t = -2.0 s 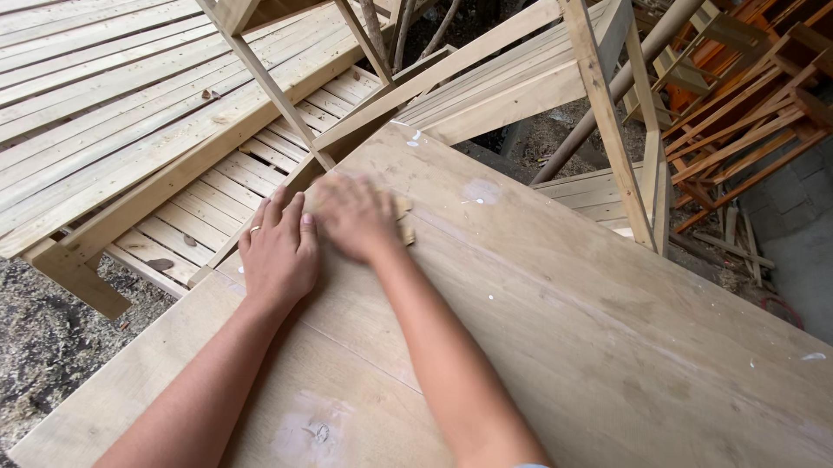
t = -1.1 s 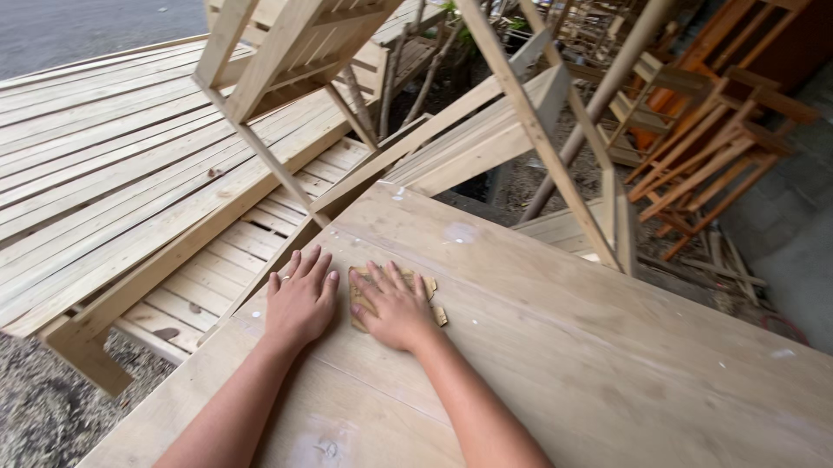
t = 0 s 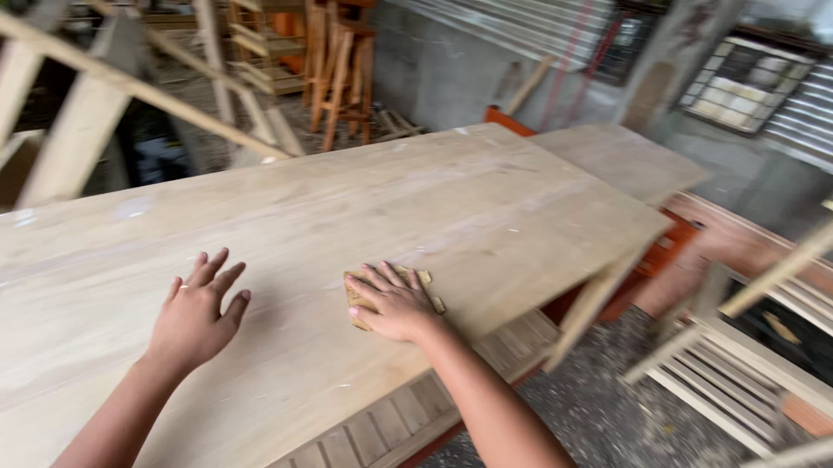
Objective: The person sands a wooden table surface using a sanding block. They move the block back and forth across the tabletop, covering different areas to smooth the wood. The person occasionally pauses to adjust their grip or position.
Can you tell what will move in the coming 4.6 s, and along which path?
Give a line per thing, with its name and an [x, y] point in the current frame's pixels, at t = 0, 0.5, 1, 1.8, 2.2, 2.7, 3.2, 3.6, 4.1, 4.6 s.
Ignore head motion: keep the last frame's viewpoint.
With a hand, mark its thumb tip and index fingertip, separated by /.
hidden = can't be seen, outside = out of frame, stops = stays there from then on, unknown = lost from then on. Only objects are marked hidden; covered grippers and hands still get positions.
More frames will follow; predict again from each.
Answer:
torn yellow sandpaper: [392, 298] [453, 287] [550, 263] [525, 277] [460, 232] [536, 223] [524, 237] [586, 215] [516, 258] [528, 226]
left hand: [243, 296]/[240, 266] [490, 299]/[482, 267] [588, 278]/[584, 247] [554, 296]/[556, 265] [487, 242]/[487, 217] [565, 229]/[560, 209] [549, 248]/[550, 226] [618, 218]/[614, 200] [539, 272]/[545, 247] [557, 234]/[558, 212]
right hand: [352, 311]/[350, 275] [540, 280]/[545, 262] [612, 310]/[631, 281] [613, 277]/[621, 244] [592, 261]/[602, 242] [596, 266]/[605, 247] [593, 268]/[596, 251] [598, 273]/[604, 253] [597, 262]/[602, 246] [591, 249]/[616, 227]

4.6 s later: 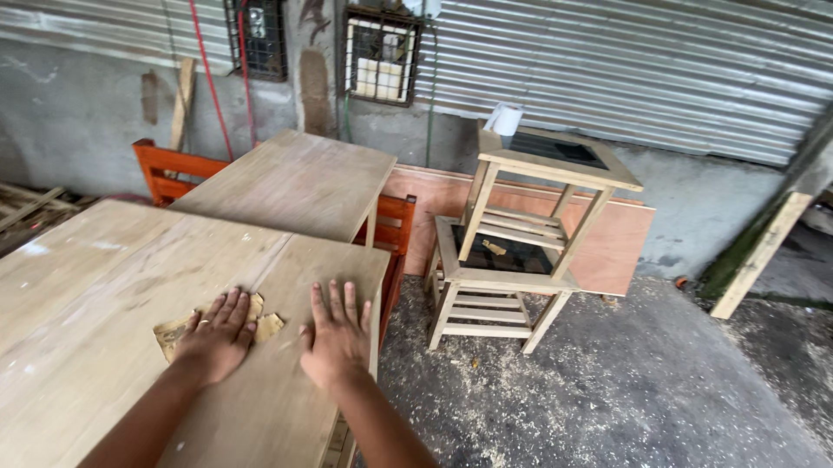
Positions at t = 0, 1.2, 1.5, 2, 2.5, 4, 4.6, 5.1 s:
torn yellow sandpaper: [216, 329] [204, 350] [235, 292] [197, 423] [203, 362] [234, 320] [228, 363] [220, 368]
left hand: [259, 319]/[249, 285] [254, 342]/[247, 299] [277, 277]/[264, 248] [242, 430]/[240, 377] [253, 354]/[250, 307] [282, 302]/[271, 263] [276, 349]/[263, 305] [265, 357]/[256, 311]
right hand: [302, 324]/[318, 280] [310, 326]/[332, 287] [316, 330]/[336, 289] [311, 321]/[331, 290] [305, 336]/[325, 296] [305, 348]/[321, 312] [301, 348]/[324, 299] [297, 352]/[320, 306]

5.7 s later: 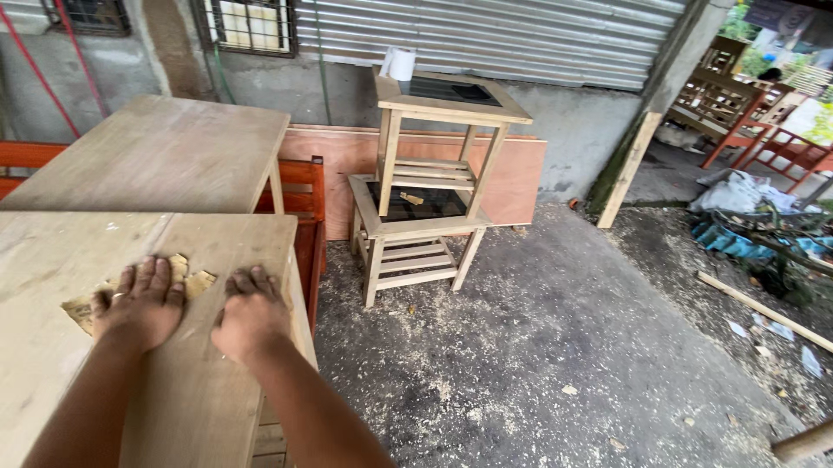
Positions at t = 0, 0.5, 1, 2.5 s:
torn yellow sandpaper: [137, 295] [101, 392] [141, 277] [124, 289]
left hand: [189, 273]/[168, 239] [160, 379]/[143, 333] [189, 260]/[166, 227] [168, 265]/[143, 235]
right hand: [218, 306]/[233, 263] [213, 303]/[233, 259] [227, 309]/[244, 272] [237, 296]/[246, 263]

